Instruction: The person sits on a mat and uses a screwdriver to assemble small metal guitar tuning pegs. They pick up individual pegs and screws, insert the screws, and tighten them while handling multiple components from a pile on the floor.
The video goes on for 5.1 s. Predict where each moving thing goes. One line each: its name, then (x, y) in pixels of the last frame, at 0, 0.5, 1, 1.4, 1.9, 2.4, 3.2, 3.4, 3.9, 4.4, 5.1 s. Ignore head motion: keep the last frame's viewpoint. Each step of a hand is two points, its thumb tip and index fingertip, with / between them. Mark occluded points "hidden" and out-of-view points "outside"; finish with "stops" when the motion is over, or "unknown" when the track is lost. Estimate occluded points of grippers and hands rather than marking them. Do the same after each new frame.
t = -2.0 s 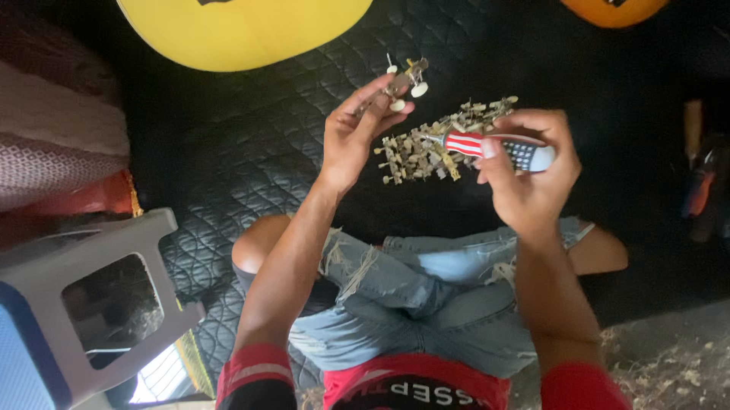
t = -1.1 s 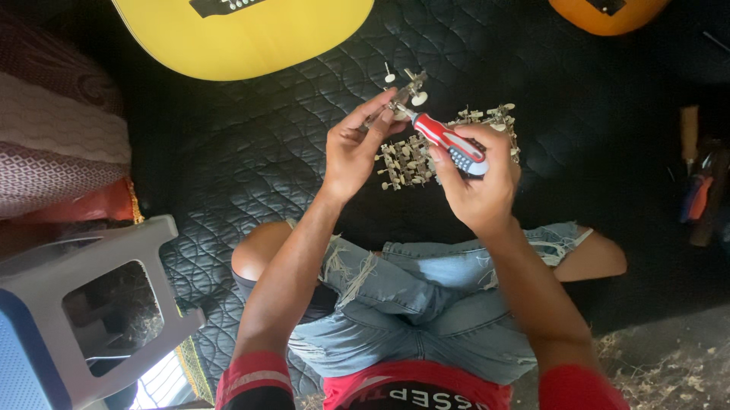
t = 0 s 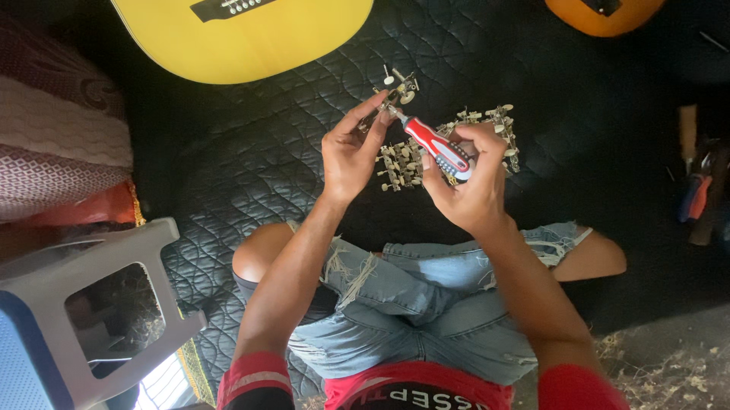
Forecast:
American flag pattern screwdriver: (433, 145) (423, 146) (419, 148) (419, 148) (416, 147) (417, 148) (419, 147) (421, 147) (418, 146) (415, 148) (471, 158)
metal tuning peg strip with white knobs: (388, 106) (377, 110) (375, 107) (377, 110) (374, 109) (373, 108) (373, 109) (373, 109) (371, 109) (370, 109) (407, 121)
left hand: (384, 119)/(381, 93) (378, 118)/(372, 100) (373, 118)/(368, 99) (376, 117)/(371, 99) (374, 118)/(368, 100) (372, 118)/(365, 100) (373, 117)/(366, 99) (372, 118)/(365, 100) (372, 118)/(365, 100) (371, 117)/(363, 98) (403, 132)/(406, 108)
right hand: (430, 157)/(463, 127) (420, 162)/(446, 130) (423, 162)/(440, 137) (419, 162)/(443, 137) (422, 172)/(441, 139) (426, 165)/(442, 136) (431, 157)/(442, 130) (422, 164)/(441, 132) (430, 158)/(437, 133) (424, 162)/(436, 132) (453, 146)/(457, 133)

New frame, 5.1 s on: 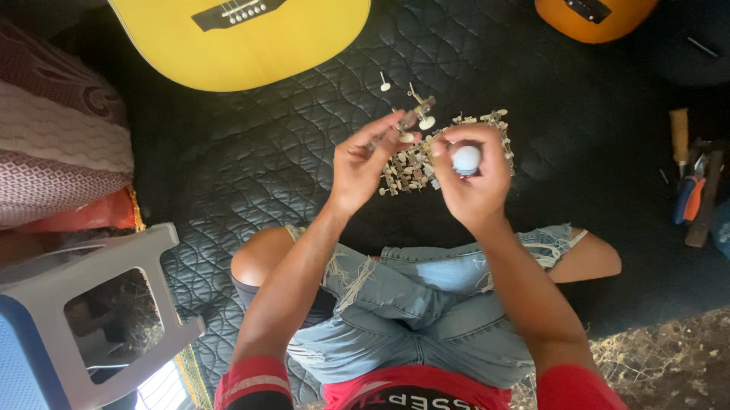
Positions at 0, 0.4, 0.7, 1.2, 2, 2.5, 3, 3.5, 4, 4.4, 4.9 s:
American flag pattern screwdriver: (464, 159) (457, 158) (458, 161) (459, 157) (449, 156) (437, 159) (446, 160) (449, 160) (449, 159) (471, 150) (439, 165)
metal tuning peg strip with white knobs: (401, 124) (415, 138) (416, 138) (415, 139) (404, 125) (404, 126) (414, 136) (418, 138) (416, 137) (394, 132) (383, 129)
left hand: (398, 135)/(401, 111) (416, 149)/(419, 122) (417, 150)/(421, 124) (417, 150)/(418, 123) (404, 145)/(398, 116) (409, 142)/(403, 114) (417, 150)/(415, 123) (418, 152)/(421, 125) (418, 154)/(417, 125) (401, 143)/(398, 121) (389, 139)/(382, 120)
right hand: (447, 147)/(450, 134) (432, 142)/(443, 133) (429, 142)/(442, 134) (430, 140)/(442, 135) (435, 146)/(431, 140) (412, 147)/(423, 142) (421, 143)/(425, 133) (425, 143)/(429, 135) (428, 143)/(429, 135) (461, 155)/(475, 119) (434, 183)/(452, 153)

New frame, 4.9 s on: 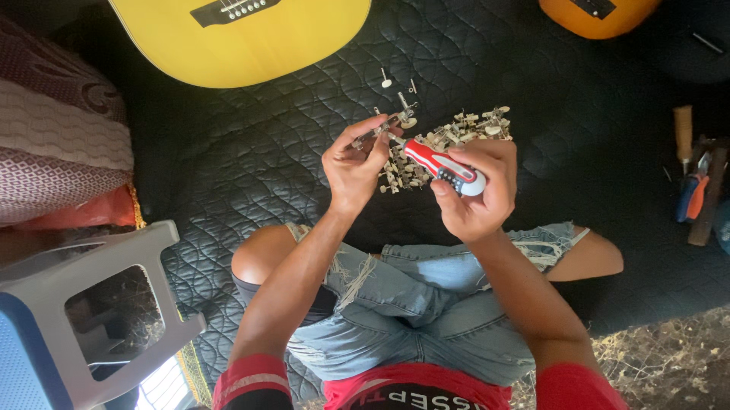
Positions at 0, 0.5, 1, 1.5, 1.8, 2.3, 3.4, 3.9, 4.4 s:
American flag pattern screwdriver: (439, 164) (434, 167) (422, 168) (416, 157) (419, 159) (418, 152) (424, 156) (486, 164) (445, 160)
metal tuning peg strip with white knobs: (383, 128) (384, 126) (376, 120) (368, 116) (371, 117) (368, 115) (371, 115) (381, 121) (412, 142)
left hand: (389, 138)/(383, 118) (389, 135)/(382, 115) (379, 133)/(372, 115) (374, 126)/(366, 106) (377, 128)/(366, 109) (372, 127)/(363, 108) (378, 127)/(367, 106) (390, 133)/(378, 109) (420, 155)/(419, 127)
right hand: (434, 182)/(453, 152) (424, 185)/(447, 156) (420, 184)/(434, 167) (422, 176)/(434, 147) (434, 176)/(442, 145) (424, 171)/(461, 127) (424, 167)/(447, 142) (479, 156)/(487, 144) (431, 146)/(434, 130)

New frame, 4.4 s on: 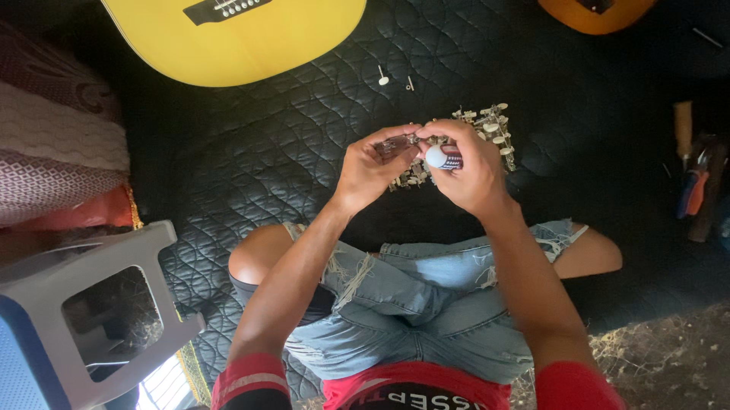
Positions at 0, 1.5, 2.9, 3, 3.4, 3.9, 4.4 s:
right hand: (428, 144)/(431, 128) (415, 149)/(421, 133) stops

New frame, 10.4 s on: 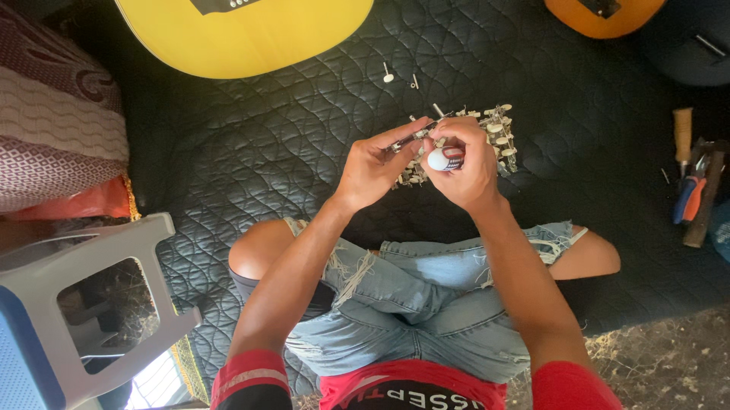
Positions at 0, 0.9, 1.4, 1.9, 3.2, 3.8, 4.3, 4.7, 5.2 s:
American flag pattern screwdriver: (444, 159) (445, 159) (443, 162) (443, 162) (437, 166) (452, 159) (455, 125) (427, 74) (427, 76)
metal tuning peg strip with white knobs: (420, 134) (420, 135) (423, 137) (424, 138) (425, 139) (398, 114) (351, 90) (341, 84) (352, 82)
left hand: (415, 149)/(420, 122) (416, 150)/(423, 123) (419, 148)/(425, 122) (422, 148)/(429, 121) (421, 149)/(429, 123) (402, 128)/(402, 102) (351, 100)/(350, 78) (343, 92)/(342, 73) (353, 90)/(352, 70)
right hand: (429, 138)/(438, 132) (429, 136)/(439, 128) (436, 133)/(439, 127) (430, 134)/(440, 128) (431, 142)/(434, 139) (443, 132)/(451, 127) (447, 116)/(459, 101) (420, 83)/(425, 52) (423, 87)/(426, 58)

